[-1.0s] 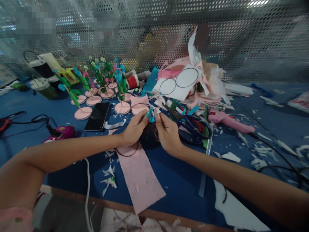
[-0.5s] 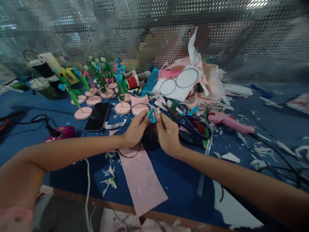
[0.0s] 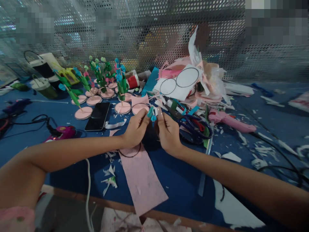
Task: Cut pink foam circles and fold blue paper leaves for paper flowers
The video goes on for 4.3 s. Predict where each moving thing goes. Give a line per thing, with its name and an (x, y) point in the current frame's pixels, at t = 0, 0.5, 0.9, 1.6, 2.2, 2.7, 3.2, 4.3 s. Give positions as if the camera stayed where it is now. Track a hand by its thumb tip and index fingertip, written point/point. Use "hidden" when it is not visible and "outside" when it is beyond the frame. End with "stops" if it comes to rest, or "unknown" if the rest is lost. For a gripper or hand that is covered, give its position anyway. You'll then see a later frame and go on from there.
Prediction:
small blue paper strip: (152, 115) (150, 115) (149, 119) (151, 121) (154, 122) (150, 117) stops
left hand: (152, 114)/(146, 122) (150, 118)/(145, 126) (148, 120)/(148, 125) (149, 122)/(150, 127) (154, 126)/(157, 117) (149, 118)/(154, 112) (148, 115)/(149, 110) (149, 117)/(152, 110)
right hand: (159, 114)/(159, 127) (154, 118)/(158, 127) (155, 121)/(159, 132) (153, 121)/(158, 133) (159, 124)/(159, 129) (167, 114)/(155, 119) (169, 112)/(156, 116) (154, 114)/(151, 114)

